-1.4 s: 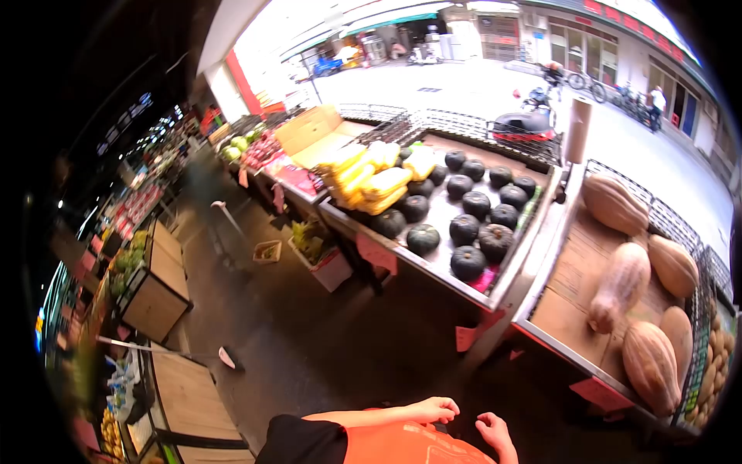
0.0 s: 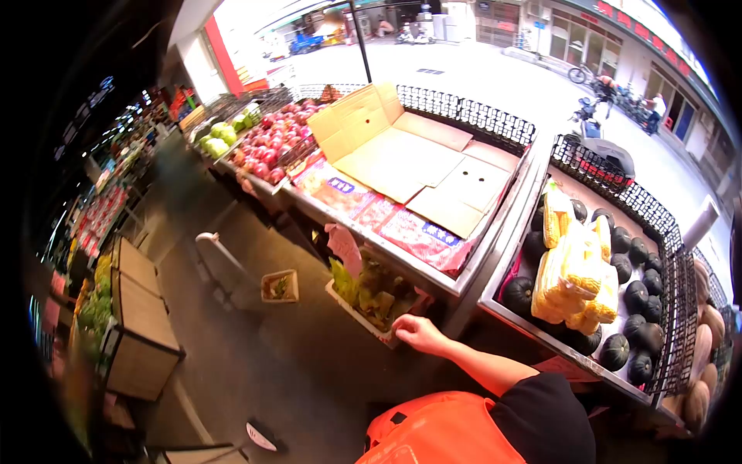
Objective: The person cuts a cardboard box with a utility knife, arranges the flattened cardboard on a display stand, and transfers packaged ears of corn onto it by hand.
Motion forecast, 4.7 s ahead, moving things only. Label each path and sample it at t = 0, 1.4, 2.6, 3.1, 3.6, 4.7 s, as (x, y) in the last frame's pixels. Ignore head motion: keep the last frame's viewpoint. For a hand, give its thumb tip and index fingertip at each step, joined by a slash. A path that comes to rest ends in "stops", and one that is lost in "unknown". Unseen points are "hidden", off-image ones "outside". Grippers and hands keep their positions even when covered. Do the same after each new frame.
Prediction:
large flattened cardboard box: (400, 160) (406, 149) (440, 185) (439, 194) (441, 193) (447, 201)
left hand: (351, 456)/(350, 456) (298, 160)/(297, 157) (319, 171)/(318, 169) (335, 184)/(335, 171) (338, 188)/(340, 175) (340, 203)/(343, 201)
right hand: (397, 331)/(394, 327) (442, 184)/(443, 186) (469, 199)/(472, 205) (462, 220)/(468, 225) (367, 233)/(365, 237) (343, 289)/(344, 296)

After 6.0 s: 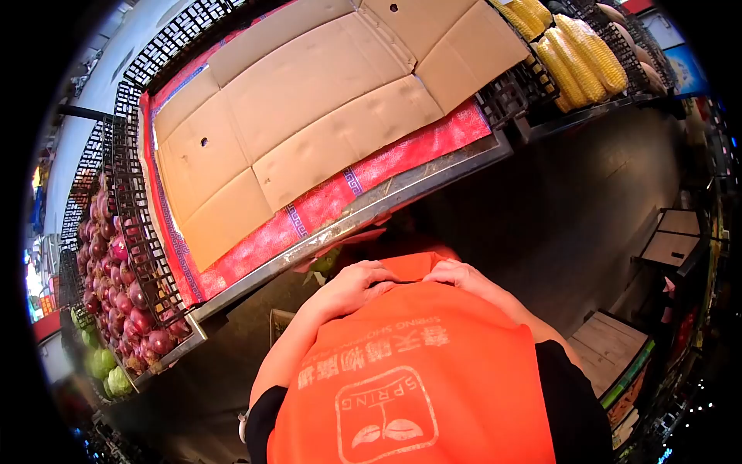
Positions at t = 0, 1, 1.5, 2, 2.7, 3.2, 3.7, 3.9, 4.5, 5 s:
green utility knife: hidden hidden hidden hidden hidden (397, 286) (378, 164) (395, 136) (361, 86) (356, 91)
left hand: (392, 288)/(395, 280) (430, 300)/(420, 289) (395, 307)/(390, 301) (384, 291)/(376, 273) (378, 298)/(374, 292) (350, 281)/(359, 266) (370, 140)/(398, 162) (389, 105)/(407, 119) (353, 57)/(370, 69) (346, 63)/(362, 77)
right hand: (434, 293)/(425, 283) (413, 268)/(426, 258) (418, 259)/(416, 241) (338, 310)/(331, 308) (348, 302)/(342, 293) (416, 299)/(402, 280) (402, 209)/(389, 196) (415, 176)/(405, 168) (376, 112)/(363, 115) (369, 118)/(357, 122)

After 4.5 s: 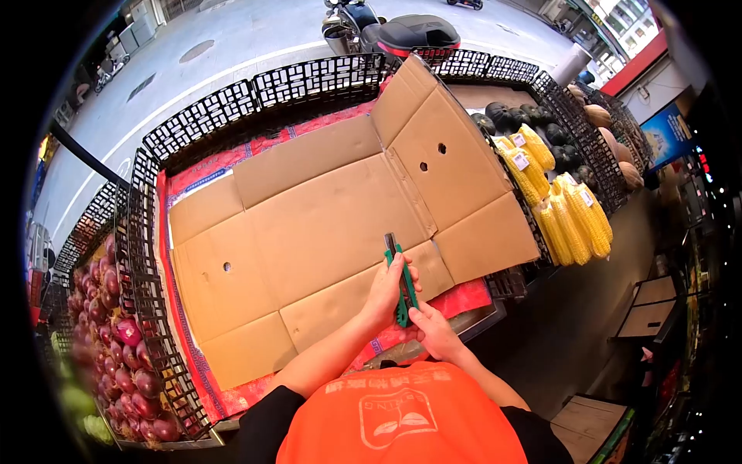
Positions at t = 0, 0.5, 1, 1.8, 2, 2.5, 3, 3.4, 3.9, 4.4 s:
green utility knife: (401, 281) (395, 283) (400, 293) (407, 284) (415, 246) (396, 169) (393, 169) (392, 172) (412, 189) (411, 188)
left hand: (398, 253)/(408, 262) (391, 258)/(401, 268) (402, 271)/(407, 279) (405, 272)/(417, 281) (401, 237)/(400, 230) unknown
right hand: (413, 309)/(400, 306) (404, 309)/(392, 308) (407, 310)/(397, 319) (413, 275)/(400, 289) (414, 239)/(411, 246) (402, 181)/(397, 159) (400, 185)/(395, 159) (398, 183)/(394, 162) (410, 186)/(414, 179) (404, 185)/(410, 181)

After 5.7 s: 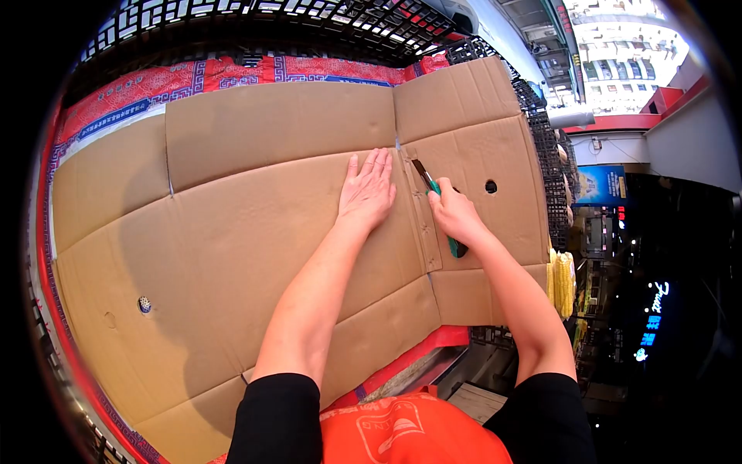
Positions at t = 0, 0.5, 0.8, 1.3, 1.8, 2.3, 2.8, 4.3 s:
large flattened cardboard box: (299, 253) (299, 253) (299, 253) (299, 253) (299, 253) (299, 253) (311, 245) (314, 287)
green utility knife: (441, 203) (420, 182) (426, 200) (438, 265) (446, 332) (544, 262) (547, 235) (580, 266)
left hand: (392, 185)/(386, 154) (391, 184)/(386, 153) (392, 183)/(387, 154) (391, 185)/(387, 158) (392, 184)/(387, 155) (392, 247)/(388, 215) (403, 293)/(407, 263) (420, 380)/(450, 353)
right hand: (434, 197)/(441, 193) (417, 180)/(421, 170) (419, 192)/(426, 185) (430, 258)/(440, 254) (443, 331)/(450, 326) (524, 280)/(533, 262) (535, 261)/(530, 242) (594, 267)/(593, 256)

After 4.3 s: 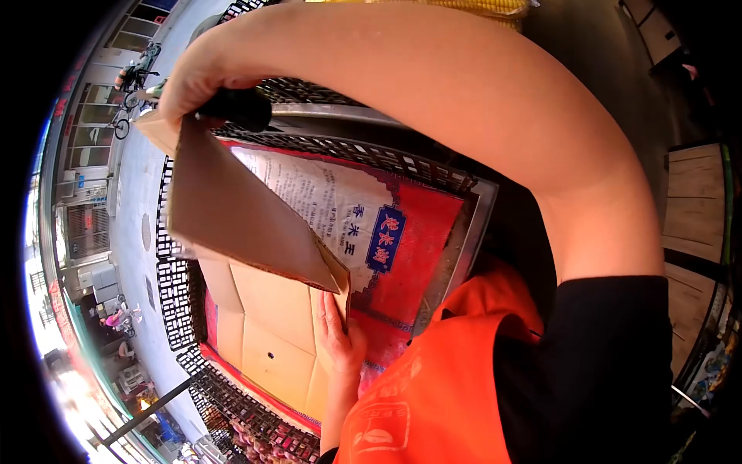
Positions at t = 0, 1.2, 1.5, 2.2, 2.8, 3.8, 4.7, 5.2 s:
large flattened cardboard box: (278, 304) (286, 312) (285, 309) (276, 315) (271, 321) (260, 342) (256, 333) (261, 328)
green utility knife: (238, 108) (317, 274) (346, 222) (307, 185) (278, 174) (192, 183) (203, 179) (244, 189)
left hand: (343, 320)/(327, 292) (299, 296)/(302, 289) (304, 295)/(314, 290) (266, 283)/(285, 276) (263, 295)/(277, 282) (246, 319)/(260, 296) (250, 317)/(265, 296) (257, 305)/(271, 290)
right hand: (198, 139)/(196, 128) (302, 280)/(308, 276) (335, 228)/(344, 223) (294, 179)/(297, 172) (274, 174)/(276, 172) (198, 167)/(207, 171) (208, 168)/(218, 170) (244, 185)/(257, 182)

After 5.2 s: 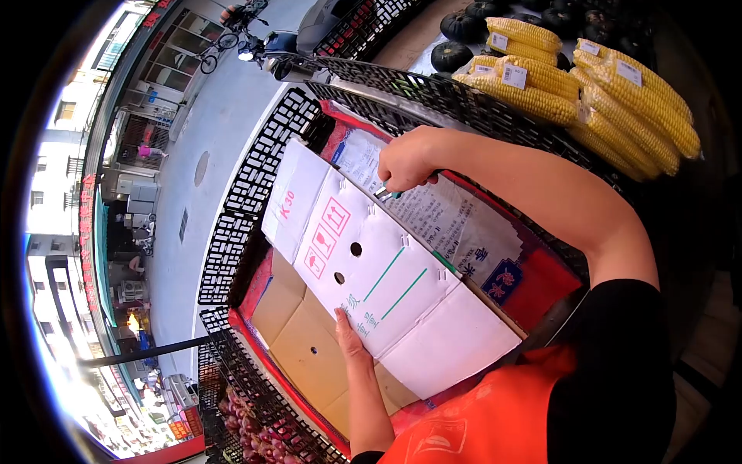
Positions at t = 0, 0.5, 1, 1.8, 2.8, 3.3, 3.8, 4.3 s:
large flattened cardboard box: (322, 327) (338, 322) (334, 323) (337, 337) (342, 342) (429, 245) (386, 293) (349, 276)
green utility knife: (392, 190) (469, 221) (495, 248) (540, 335) (501, 259) (546, 355) (515, 294) (459, 228)
small cardboard panel with white printed side: hidden hidden hidden hidden (420, 293) (408, 310) (319, 375) (305, 437)
left hand: (337, 308)/(354, 296) (366, 308)/(379, 301) (354, 294)/(362, 286) (358, 302)/(371, 291) (362, 312)/(372, 301) (353, 325)/(363, 312) (281, 411)/(286, 394) outside/(291, 458)
right hand: (395, 186)/(409, 189) (474, 223)/(481, 217) (498, 261)/(516, 249) (543, 348)/(553, 338) (502, 273)/(511, 261) (544, 358)/(553, 344) (512, 320)/(514, 294) (452, 247)/(451, 237)

